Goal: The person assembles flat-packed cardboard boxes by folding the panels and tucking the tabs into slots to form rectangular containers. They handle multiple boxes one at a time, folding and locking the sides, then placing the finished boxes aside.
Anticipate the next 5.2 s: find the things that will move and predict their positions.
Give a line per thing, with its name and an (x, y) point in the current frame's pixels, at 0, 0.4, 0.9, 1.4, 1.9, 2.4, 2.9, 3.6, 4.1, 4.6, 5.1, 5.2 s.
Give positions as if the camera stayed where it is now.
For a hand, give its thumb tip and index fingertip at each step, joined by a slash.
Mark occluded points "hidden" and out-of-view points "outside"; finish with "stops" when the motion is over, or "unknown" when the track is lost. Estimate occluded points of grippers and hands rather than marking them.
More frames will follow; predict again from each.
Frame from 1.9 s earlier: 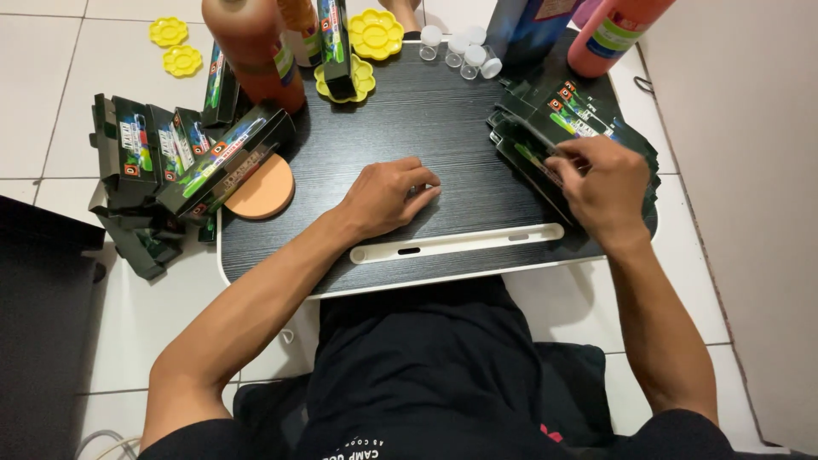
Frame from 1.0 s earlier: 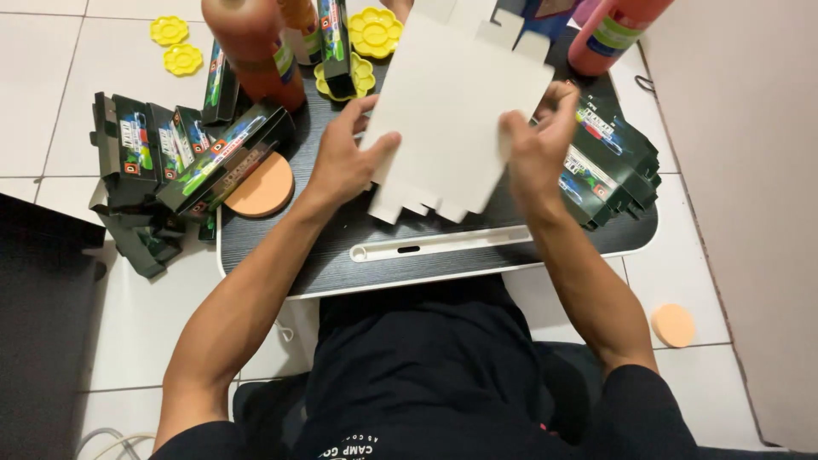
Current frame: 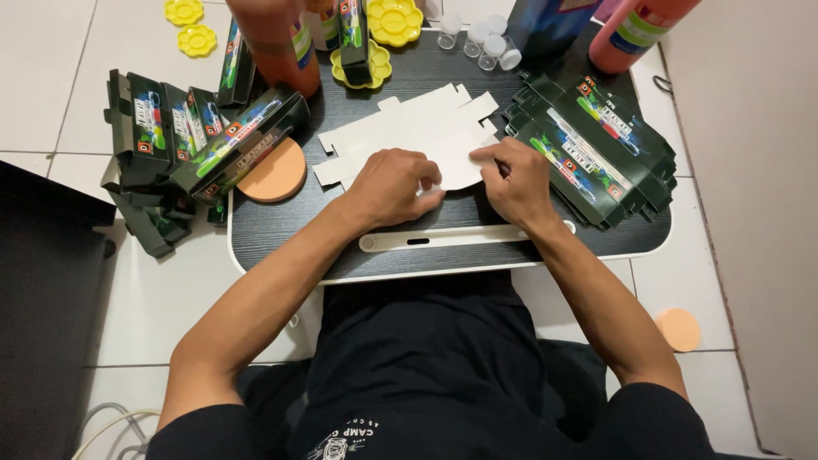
left hand: (440, 192)/(437, 183) (433, 187)/(438, 183) (434, 189)/(440, 158) (432, 189)/(436, 172) (432, 185)/(436, 170) (429, 189)/(436, 182) (433, 188)/(435, 180) (428, 190)/(431, 184) (427, 195)/(435, 186) (420, 201)/(432, 186) stops
right hand: (487, 163)/(471, 156) (464, 173)/(466, 174) (453, 170)/(458, 171) (452, 169)/(458, 171) (453, 168)/(453, 161) (454, 170)/(456, 168) (455, 170)/(457, 168) (458, 177)/(459, 175) (462, 186)/(464, 164) (450, 177)/(464, 169) (458, 178)/(466, 174) (457, 177)/(467, 174)

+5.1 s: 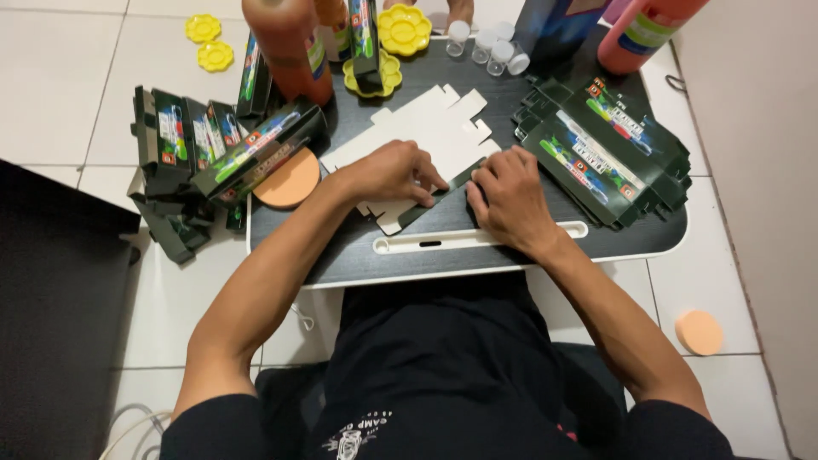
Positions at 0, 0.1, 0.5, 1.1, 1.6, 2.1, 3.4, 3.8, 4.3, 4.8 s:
right hand: (467, 184)/(475, 179) (466, 182)/(476, 179) (459, 194)/(466, 184) (460, 208)/(455, 193) (452, 212)/(449, 197) (427, 228)/(432, 203) (386, 263)/(390, 231) (379, 265)/(383, 234) (422, 232)/(413, 218) (456, 190)/(458, 189)

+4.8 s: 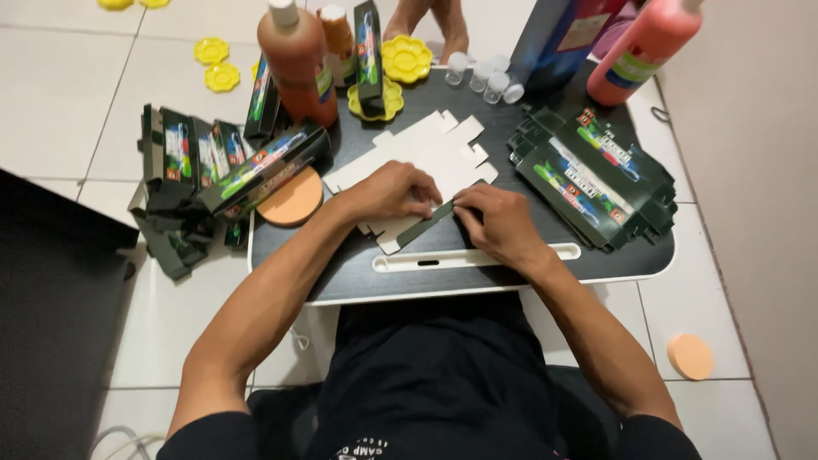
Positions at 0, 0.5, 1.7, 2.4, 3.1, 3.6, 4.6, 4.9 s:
left hand: (430, 215)/(438, 202) (431, 216)/(438, 202) (412, 234)/(410, 194) (439, 212)/(435, 199) (437, 201)/(433, 168) (435, 194)/(433, 173) (429, 191)/(434, 175) (427, 194)/(430, 174)
right hand: (455, 207)/(457, 207) (465, 200)/(470, 195) (471, 191)/(470, 183) (483, 181)/(483, 166) (439, 192)/(443, 166) (439, 188)/(450, 164) (440, 188)/(457, 162) (443, 187)/(455, 168)

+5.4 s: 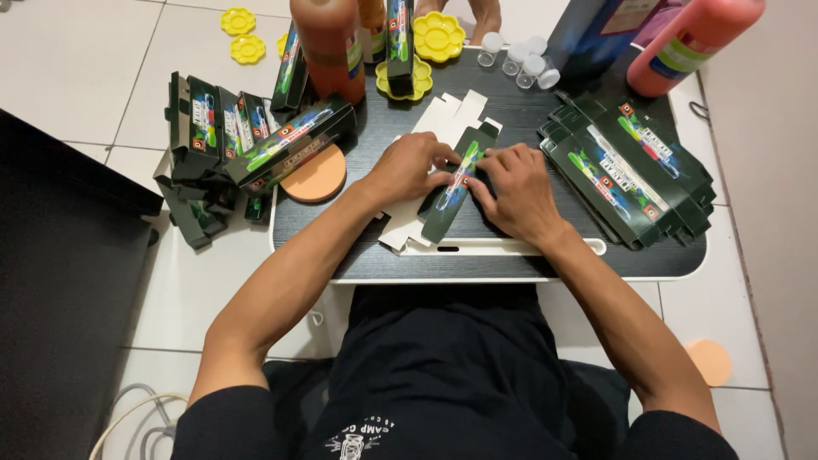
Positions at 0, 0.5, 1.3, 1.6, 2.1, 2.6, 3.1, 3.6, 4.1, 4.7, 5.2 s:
flat dark green printed cardboard box blank with white inside: (440, 172) (441, 172) (439, 170) (439, 171) (440, 172) (440, 173) (441, 171) (441, 172) (448, 163) (448, 155) (439, 150)
left hand: (452, 179)/(457, 160) (451, 179)/(457, 161) (450, 179)/(456, 161) (450, 180)/(456, 162) (450, 180)/(455, 160) (448, 179)/(455, 160) (449, 180)/(456, 160) (450, 180)/(457, 160) (461, 171)/(464, 151) (456, 159)/(470, 127) (452, 188)/(447, 168)
right hand: (467, 178)/(479, 163) (469, 182)/(476, 173) (478, 208)/(466, 180) (474, 214)/(464, 192) (449, 233)/(451, 202) (443, 243)/(445, 219) (432, 254)/(437, 232) (422, 271)/(426, 240) (465, 212)/(462, 191) (490, 178)/(486, 95) (492, 171)/(504, 155)

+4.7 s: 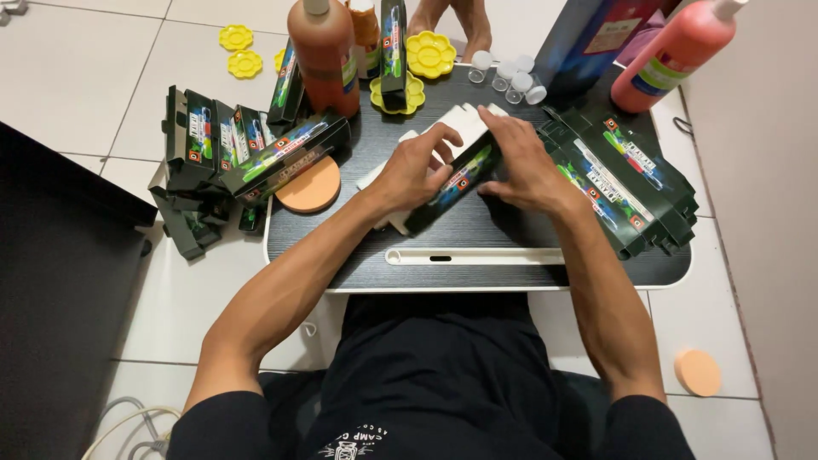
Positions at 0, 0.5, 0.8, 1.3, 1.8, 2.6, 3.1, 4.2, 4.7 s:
flat dark green printed cardboard box blank with white inside: (441, 169) (432, 164) (443, 184) (438, 187) (442, 189) stops
left hand: (449, 173)/(462, 142) (445, 200)/(440, 182) (443, 186)/(441, 163) (437, 185)/(417, 159) (442, 181)/(413, 159) (443, 183)/(415, 160) (443, 183)/(414, 161) (437, 216)/(439, 168) (435, 220)/(438, 166)
right hand: (482, 191)/(477, 112) (484, 184)/(495, 169) (473, 163)/(492, 112) (464, 174)/(479, 171) (470, 185)/(480, 171) (465, 196)/(473, 180) (461, 209)/(464, 191) (434, 235)/(460, 184) (442, 221)/(462, 177)

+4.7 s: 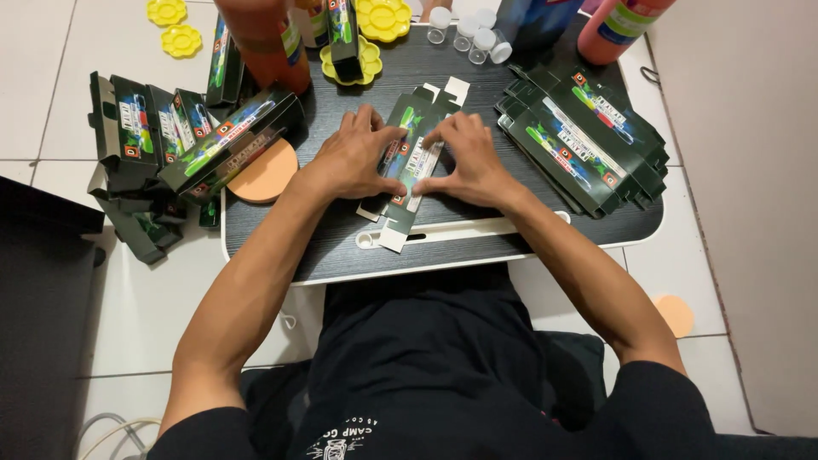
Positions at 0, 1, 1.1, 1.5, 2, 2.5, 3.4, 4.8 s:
flat dark green printed cardboard box blank with white inside: (413, 158) (416, 161) (416, 162) (417, 160) (416, 158) (418, 154) (454, 97) (396, 152)
left hand: (402, 196)/(401, 138) (404, 195)/(409, 146) (404, 195)/(409, 147) (403, 195)/(407, 150) (400, 193)/(407, 147) (416, 149)/(394, 90) (418, 132)/(426, 129) (415, 156)/(416, 148)
right hand: (411, 196)/(428, 147) (424, 165)/(437, 142) (420, 175)/(433, 151) (399, 219)/(417, 184) (390, 256)/(399, 223) (394, 250)/(426, 165) (527, 55)/(523, 60) (431, 160)/(440, 127)

